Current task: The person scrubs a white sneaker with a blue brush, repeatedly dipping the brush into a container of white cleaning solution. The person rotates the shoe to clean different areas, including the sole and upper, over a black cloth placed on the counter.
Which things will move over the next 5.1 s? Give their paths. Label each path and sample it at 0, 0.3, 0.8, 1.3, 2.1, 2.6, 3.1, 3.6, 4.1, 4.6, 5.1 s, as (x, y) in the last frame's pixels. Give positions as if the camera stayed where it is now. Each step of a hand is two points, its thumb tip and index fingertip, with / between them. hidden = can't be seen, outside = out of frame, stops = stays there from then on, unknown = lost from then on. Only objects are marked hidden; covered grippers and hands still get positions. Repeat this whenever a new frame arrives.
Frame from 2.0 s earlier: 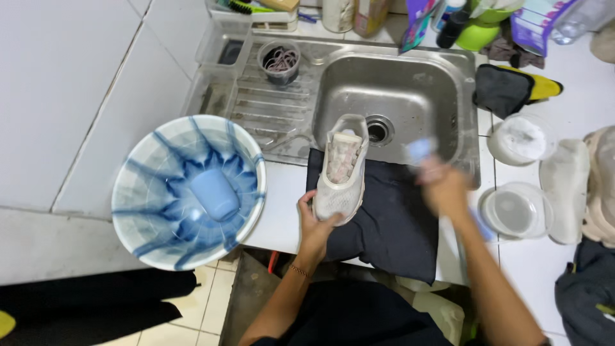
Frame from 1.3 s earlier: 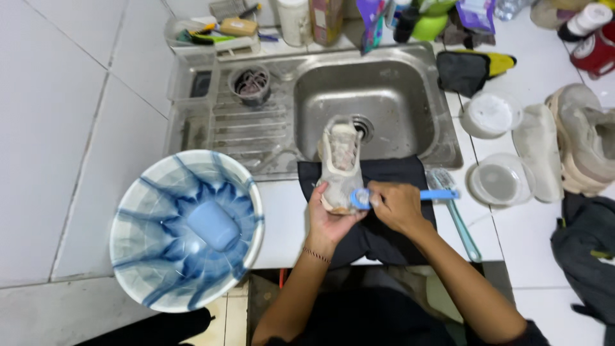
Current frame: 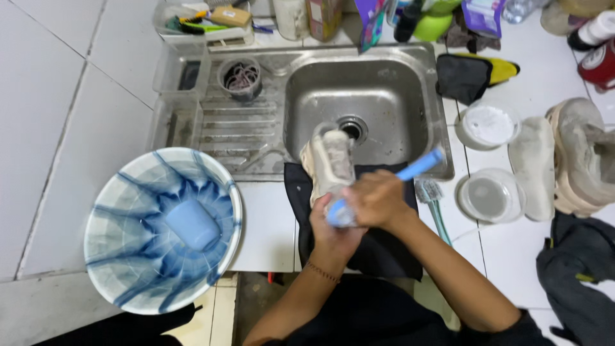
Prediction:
white sneaker: (331, 171) (332, 172) (321, 193) (324, 192) (328, 184) (326, 190) (323, 199) (319, 196) (319, 194) (329, 200) (332, 206)
blue long-handled brush: (384, 185) (386, 186) (395, 189) (395, 195) (392, 203) (400, 192) (395, 155) (375, 192) (388, 168) (399, 153) (392, 206)
left hand: (330, 196)/(349, 192) (331, 200)/(349, 198) (303, 215)/(318, 214) (315, 219)/(300, 209) (320, 212)/(304, 202) (313, 216)/(304, 209) (305, 226)/(303, 218) (301, 224)/(300, 214) (302, 223)/(300, 214) (314, 223)/(307, 212) (363, 186)/(345, 177)
right hand: (344, 198)/(357, 208) (345, 204)/(359, 209) (355, 188)/(363, 197) (353, 195)/(369, 208) (351, 218)/(363, 228) (355, 194)/(368, 212) (355, 166)/(372, 181) (334, 218)/(347, 218) (348, 172)/(360, 187) (357, 159)/(372, 172) (382, 205)/(391, 179)

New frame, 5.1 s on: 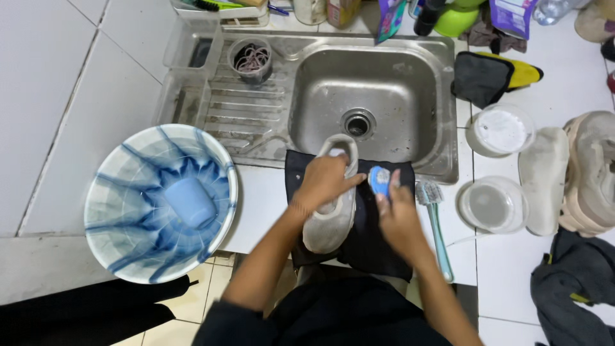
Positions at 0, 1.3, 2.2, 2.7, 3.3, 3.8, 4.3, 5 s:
white sneaker: (332, 200) (336, 197) (341, 195) (339, 198) (344, 191) (335, 198) (332, 197) (335, 180)
blue long-handled brush: (392, 207) (382, 238) (380, 199) (385, 224) (376, 180) (378, 204) (397, 225) (428, 206)
left hand: (365, 183)/(348, 172) (350, 156)/(344, 167) (331, 131)/(340, 153) (335, 140)/(338, 157) (354, 140)/(358, 161) (344, 177)/(348, 169) (334, 182)/(334, 177) (316, 165)/(312, 161)
right hand: (382, 205)/(394, 179) (360, 224)/(359, 205) (355, 187)/(356, 177) (363, 221)/(359, 212) (357, 174)/(356, 164) (357, 196)/(354, 186) (368, 215)/(367, 201) (418, 203)/(414, 187)

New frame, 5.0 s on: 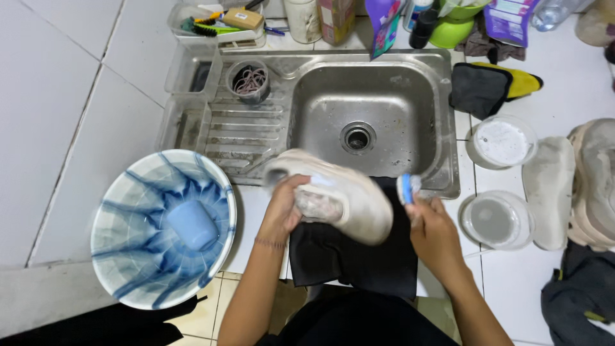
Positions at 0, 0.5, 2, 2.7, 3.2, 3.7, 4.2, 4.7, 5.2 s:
white sneaker: (332, 197) (332, 213) (346, 197) (338, 195) stops
blue long-handled brush: (425, 223) (425, 223) (430, 227) (455, 194) (416, 186) (453, 196) (429, 187) (413, 185) (432, 182)
left hand: (312, 183)/(309, 179) (324, 215)/(339, 208) (373, 215)/(364, 173) (374, 210)/(350, 148) (372, 208)/(351, 147) (374, 212)/(351, 151) (373, 211)/(350, 150) stops
right hand: (415, 220)/(411, 204) (387, 210)/(390, 196) (399, 206)/(403, 192) (414, 202)/(408, 194) (384, 193)/(370, 184) (421, 210)/(408, 202) (400, 202)/(390, 191) (379, 197)/(365, 183) (401, 196)/(395, 186)

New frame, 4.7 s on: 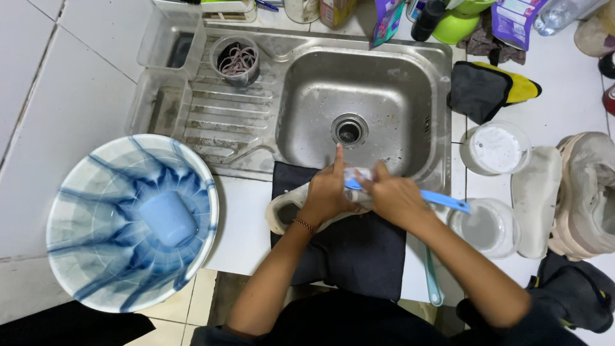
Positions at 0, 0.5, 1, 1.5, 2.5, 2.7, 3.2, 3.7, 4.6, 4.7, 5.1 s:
white sneaker: (325, 200) (329, 200) (347, 205) (331, 212) (330, 194) (329, 193) (322, 197) (330, 194) stops
blue long-handled brush: (407, 193) (426, 191) (451, 205) (540, 172) (430, 196) (360, 228) (392, 212) (353, 245) (362, 230) (366, 232) (374, 217)
left hand: (361, 215)/(341, 151) (361, 215)/(340, 149) (337, 209)/(323, 178) (280, 260)/(270, 241) (318, 221)/(285, 185) (320, 227)/(289, 192) (313, 234)/(280, 208) (319, 239)/(287, 213) (316, 225)/(283, 206) (314, 227)/(282, 209) (320, 233)/(286, 208)
right hand: (371, 202)/(357, 187) (394, 203)/(388, 191) (438, 204)/(439, 192) (498, 160)/(510, 158) (420, 185)/(413, 184) (335, 215)/(344, 206) (366, 201)/(368, 184) (322, 241)/(320, 238) (335, 223)/(342, 223) (336, 228)/(340, 226) (337, 215)/(348, 215)

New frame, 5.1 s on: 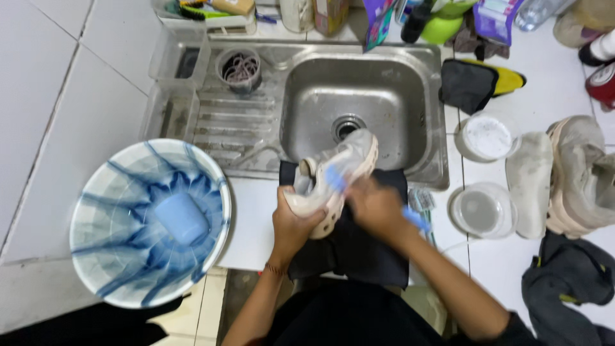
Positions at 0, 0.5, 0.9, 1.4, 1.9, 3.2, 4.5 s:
white sneaker: (332, 181) (336, 184) (339, 185) (352, 187) (334, 180) (344, 181) (340, 179)
blue long-handled brush: (378, 200) (388, 190) (414, 192) (396, 238) (364, 235) (386, 259) (378, 226)
left hand: (328, 217)/(295, 197) (336, 220)/(301, 198) (338, 228)/(305, 213) (358, 237)/(342, 227) (344, 180)/(334, 194) (352, 184)/(334, 195) (326, 190)/(353, 186)
right hand: (343, 201)/(353, 201) (355, 191)/(357, 190) (385, 185)/(385, 174) (389, 217)/(383, 209) (349, 223)/(353, 205) (368, 251)/(372, 229) (354, 215)/(351, 196)

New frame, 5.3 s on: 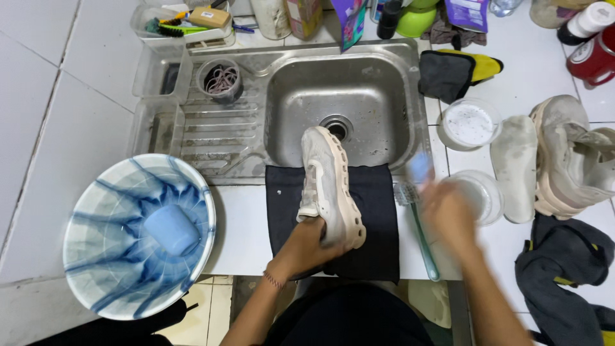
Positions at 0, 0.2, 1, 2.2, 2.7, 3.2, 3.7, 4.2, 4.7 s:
white sneaker: (330, 187) (333, 189) (313, 203) (314, 176) (308, 173) (302, 172) (303, 168) (321, 184) (342, 233)
blue long-handled brush: (442, 204) (495, 146) (520, 97) (406, 220) (391, 228) (402, 204) (389, 213) (428, 169) (410, 169)
left hand: (351, 253)/(320, 248) (348, 276)/(319, 258) (273, 189)/(304, 189) (350, 213)/(319, 189) (348, 213)/(322, 191) (343, 208)/(324, 186) (332, 206)/(319, 188) (329, 230)/(318, 208) (338, 257)/(335, 228)
right hand: (429, 194)/(431, 212) (466, 131)/(466, 126) (510, 112)/(506, 108) (361, 224)/(353, 206) (356, 232)/(351, 218) (358, 191)/(362, 176) (339, 208)/(339, 196) (400, 167)/(398, 158) (349, 182)/(365, 196)

